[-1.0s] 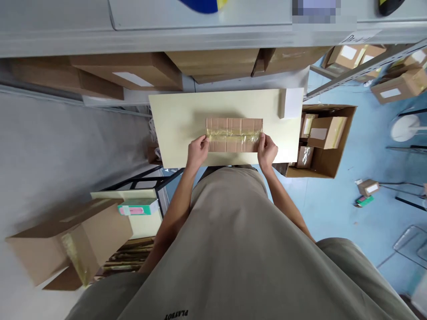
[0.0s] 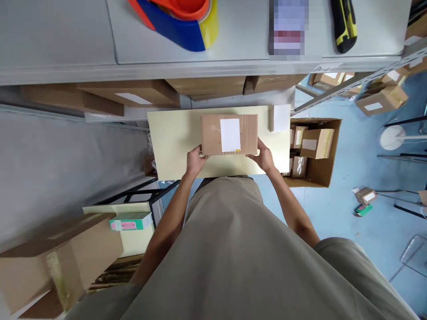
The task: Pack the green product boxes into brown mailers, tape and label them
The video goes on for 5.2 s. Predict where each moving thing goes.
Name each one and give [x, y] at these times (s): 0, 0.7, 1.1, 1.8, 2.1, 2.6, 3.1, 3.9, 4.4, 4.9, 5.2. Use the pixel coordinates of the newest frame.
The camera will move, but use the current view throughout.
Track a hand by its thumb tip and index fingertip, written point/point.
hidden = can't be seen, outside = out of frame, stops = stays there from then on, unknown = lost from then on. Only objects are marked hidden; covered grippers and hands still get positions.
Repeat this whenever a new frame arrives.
white shipping label: [282, 117] [282, 117] [282, 117] [281, 114] [288, 93] [286, 97] [288, 112] [232, 141] [174, 172] [149, 178] [143, 176]
left hand: [213, 153]/[208, 148] [230, 131]/[231, 121] [259, 134]/[262, 125] [269, 134]/[273, 126] [275, 126]/[277, 112] [275, 128]/[273, 112] [283, 115]/[278, 108] [226, 154]/[222, 158] [180, 168]/[185, 169] [153, 172]/[161, 173] [146, 171]/[154, 173]
right hand: [245, 154]/[249, 135] [272, 115]/[276, 99] [271, 119]/[274, 102] [286, 117]/[281, 120] [294, 80]/[295, 86] [289, 83]/[290, 89] [306, 102]/[297, 110] [248, 129]/[251, 135] [172, 174]/[172, 171] [141, 180]/[147, 175] [138, 175]/[148, 173]

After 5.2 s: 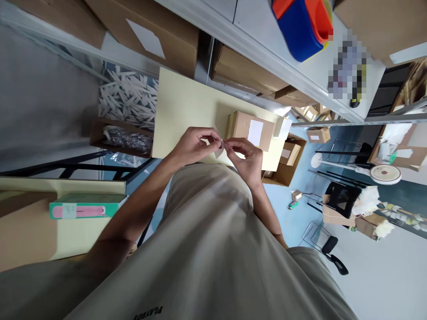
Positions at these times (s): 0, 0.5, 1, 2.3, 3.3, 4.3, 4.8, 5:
white shipping label: [220, 148] [254, 133] [258, 133] [262, 144] [253, 133] stops
right hand: [223, 145]/[221, 145] [270, 139]/[267, 145] [270, 140]/[267, 145] [268, 146]/[259, 153] [257, 133]/[258, 136] [255, 131]/[254, 134] [251, 150]/[254, 135] [249, 144]/[253, 130]

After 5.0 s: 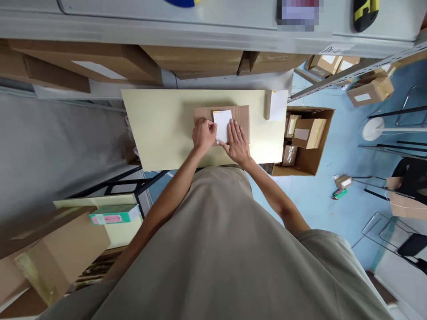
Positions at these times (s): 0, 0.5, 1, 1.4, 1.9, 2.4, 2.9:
taped brown mailer box: [222, 124] [222, 121] [222, 121] [222, 122] [224, 125] [232, 154] [238, 167]
left hand: [215, 124]/[215, 127] [215, 122]/[216, 124] [213, 118]/[212, 121] [211, 119]/[212, 122] [205, 145]/[195, 133] [209, 163]/[200, 145] [221, 170]/[216, 159]
right hand: [219, 142]/[226, 123] [219, 124]/[220, 108] [215, 133]/[209, 116] [216, 142]/[216, 125] [245, 137]/[254, 128] [257, 163]/[262, 147] [258, 177]/[259, 165]

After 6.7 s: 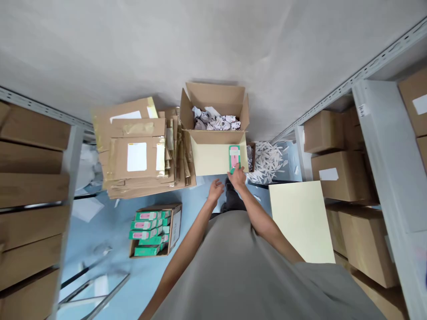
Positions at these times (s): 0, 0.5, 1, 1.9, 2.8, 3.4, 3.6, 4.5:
green product box with pink picture: [234, 158] [244, 176] [289, 228] [318, 251] [333, 240] [331, 234] [331, 234] [337, 238]
left hand: [225, 184]/[221, 178] [239, 194]/[232, 181] [279, 231]/[278, 224] [320, 245]/[316, 242] [312, 238]/[317, 226] [314, 226]/[310, 217] [316, 223]/[310, 216] [315, 226]/[315, 225]
right hand: [229, 172]/[236, 166] [244, 185]/[248, 184] [289, 230]/[287, 232] [311, 251]/[318, 246] [350, 248]/[347, 247] [352, 242]/[351, 239] [350, 238]/[350, 238] [362, 243]/[353, 240]

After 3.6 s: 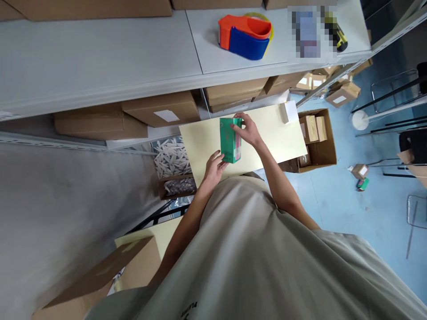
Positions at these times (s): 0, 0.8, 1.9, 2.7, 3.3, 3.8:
green product box with pink picture: [231, 140] [233, 132] [236, 135] [240, 132] [235, 132] [235, 132]
left hand: [223, 153]/[220, 151] [227, 150]/[227, 150] [235, 157]/[230, 154] [239, 151]/[242, 154] [238, 152]/[237, 152] [231, 150]/[230, 151]
right hand: [230, 124]/[231, 119] [233, 113]/[233, 113] [241, 116]/[237, 117] [236, 120]/[236, 114] [232, 117]/[232, 112] [231, 113]/[229, 112]

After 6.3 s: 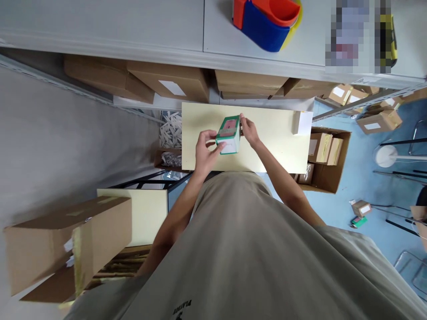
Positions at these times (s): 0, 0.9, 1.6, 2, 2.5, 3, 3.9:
green product box with pink picture: [229, 134] [214, 135] [190, 123] stops
flat brown mailer with white label: hidden hidden hidden hidden [126, 312] [126, 312] outside
left hand: [224, 143]/[213, 135] [200, 136]/[194, 133] [194, 142]/[187, 138] [193, 147]/[185, 142] [206, 183]/[177, 181] [183, 237]/[156, 249] outside
right hand: [236, 112]/[234, 123] [227, 123]/[231, 131] [193, 112]/[195, 105] [195, 127]/[196, 114] [179, 173]/[169, 163] [163, 235]/[149, 230] [132, 308]/[133, 304]

